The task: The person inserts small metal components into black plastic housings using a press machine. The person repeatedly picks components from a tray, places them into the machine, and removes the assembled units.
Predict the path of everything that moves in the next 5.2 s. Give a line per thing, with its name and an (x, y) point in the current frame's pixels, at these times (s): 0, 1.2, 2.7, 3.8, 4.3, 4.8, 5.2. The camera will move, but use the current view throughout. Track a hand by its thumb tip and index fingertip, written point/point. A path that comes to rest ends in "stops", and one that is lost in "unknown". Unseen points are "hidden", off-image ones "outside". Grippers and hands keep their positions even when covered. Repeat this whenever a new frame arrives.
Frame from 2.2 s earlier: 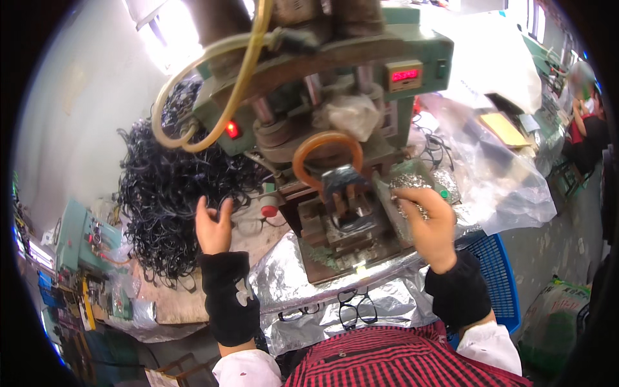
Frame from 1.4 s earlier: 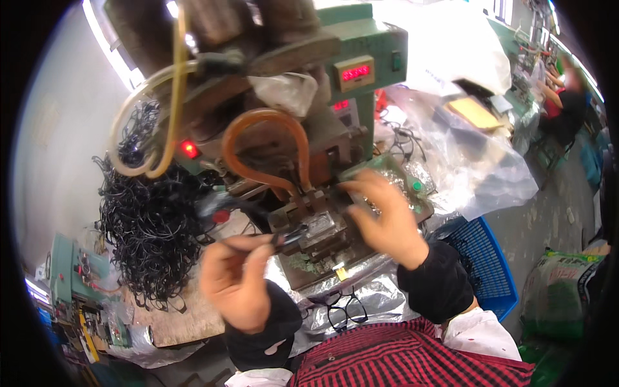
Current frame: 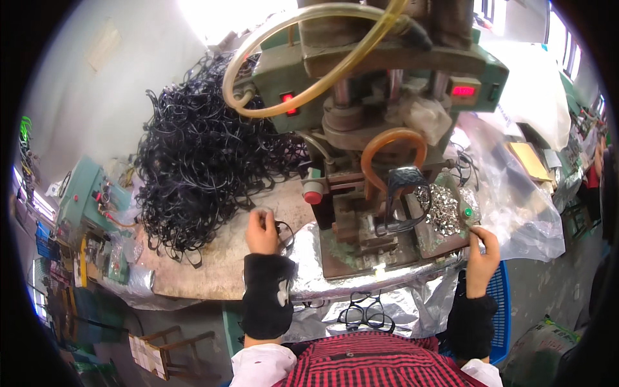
black plastic eyeglass frame: (277, 230) (377, 197) (394, 200) hidden hidden hidden hidden
black plastic eyeglass frame: hidden hidden (292, 216) (276, 199) (275, 162) (375, 192) (376, 195)
left hand: (273, 212)/(270, 213) (381, 226)/(376, 215) (305, 226)/(300, 222) (302, 228)/(285, 216) (307, 197)/(295, 195) (382, 225)/(376, 214) (381, 235)/(376, 222)
right hand: (473, 236)/(474, 230) (441, 216)/(445, 206) (445, 230)/(446, 219) (393, 214)/(400, 190) (390, 221)/(396, 190) (435, 204)/(439, 200) (419, 192)/(420, 193)

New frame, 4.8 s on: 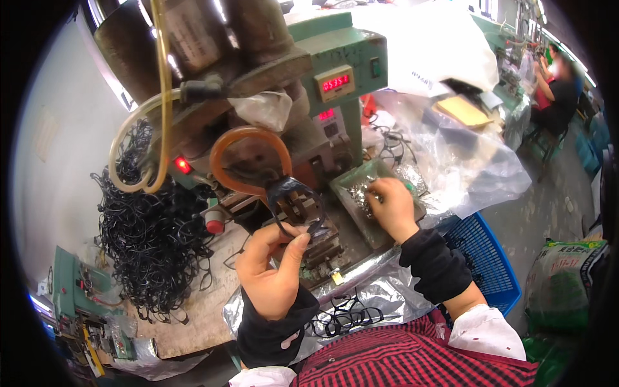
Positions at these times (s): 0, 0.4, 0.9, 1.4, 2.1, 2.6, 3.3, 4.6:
black plastic eyeglass frame: (295, 208) (297, 210) (322, 206) (322, 206) (314, 265) hidden hidden hidden
black plastic eyeglass frame: hidden hidden (200, 268) (218, 271) (190, 234) (188, 182) (197, 262) (296, 207)
left hand: (301, 239)/(292, 231) (305, 248)/(294, 238) (211, 279)/(207, 278) (218, 269)/(219, 270) (214, 249)/(204, 245) (212, 220)/(205, 217) (207, 262)/(199, 260) (305, 237)/(297, 232)
right hand: (370, 192)/(373, 187) (351, 187)/(352, 187) (387, 180)/(383, 174) (388, 212)/(384, 203) (308, 237)/(309, 199) (377, 196)/(378, 191) (320, 221)/(316, 202) (362, 204)/(361, 196)

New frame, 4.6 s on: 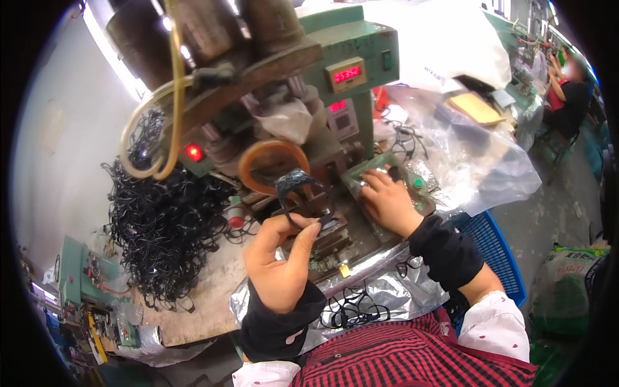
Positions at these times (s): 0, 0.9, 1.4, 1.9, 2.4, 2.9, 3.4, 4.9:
black plastic eyeglass frame: (305, 200) (327, 201) (310, 208) hidden hidden hidden hidden hidden
black plastic eyeglass frame: hidden (234, 241) (245, 245) (235, 234) (306, 201) (330, 201) (330, 201) hidden
black plastic eyeglass frame: hidden hidden hidden hidden (236, 227) (236, 227) (243, 239) (310, 200)
left hand: (312, 230)/(304, 224) (227, 236)/(226, 233) (238, 249)/(235, 247) (246, 252)/(234, 248) (310, 232)/(300, 225) (226, 230)/(222, 224) (251, 249)/(249, 245) (312, 231)/(301, 221)
right hand: (371, 199)/(369, 190) (424, 205)/(422, 199) (330, 213)/(332, 189) (349, 219)/(342, 194) (372, 184)/(376, 182) (384, 179)/(383, 174) (419, 215)/(416, 207) (381, 192)/(381, 185)

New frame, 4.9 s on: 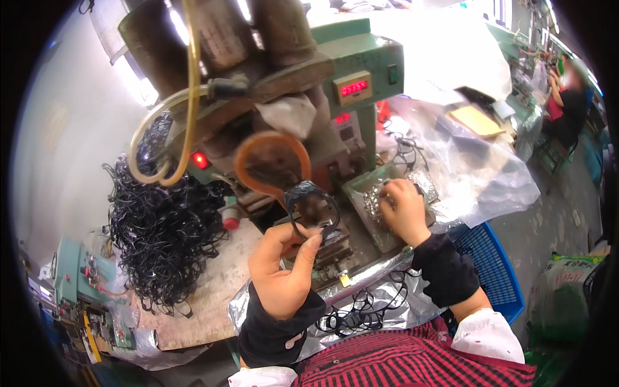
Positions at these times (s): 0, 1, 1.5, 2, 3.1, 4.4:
black plastic eyeglass frame: (312, 210) (343, 207) (326, 216) hidden hidden hidden
black plastic eyeglass frame: hidden (226, 237) (225, 240) (238, 243) (327, 208) (306, 218)
black plastic eyeglass frame: hidden hidden hidden hidden (227, 256) (243, 246)
left hand: (314, 240)/(304, 231) (213, 231)/(220, 232) (243, 240)/(226, 253) (222, 237)/(225, 244) (318, 266)/(307, 250) (235, 252)/(236, 248)
right hand: (381, 203)/(382, 196) (421, 214)/(419, 209) (333, 216)/(335, 196) (331, 239)/(325, 201) (384, 199)/(388, 193) (332, 220)/(330, 199)

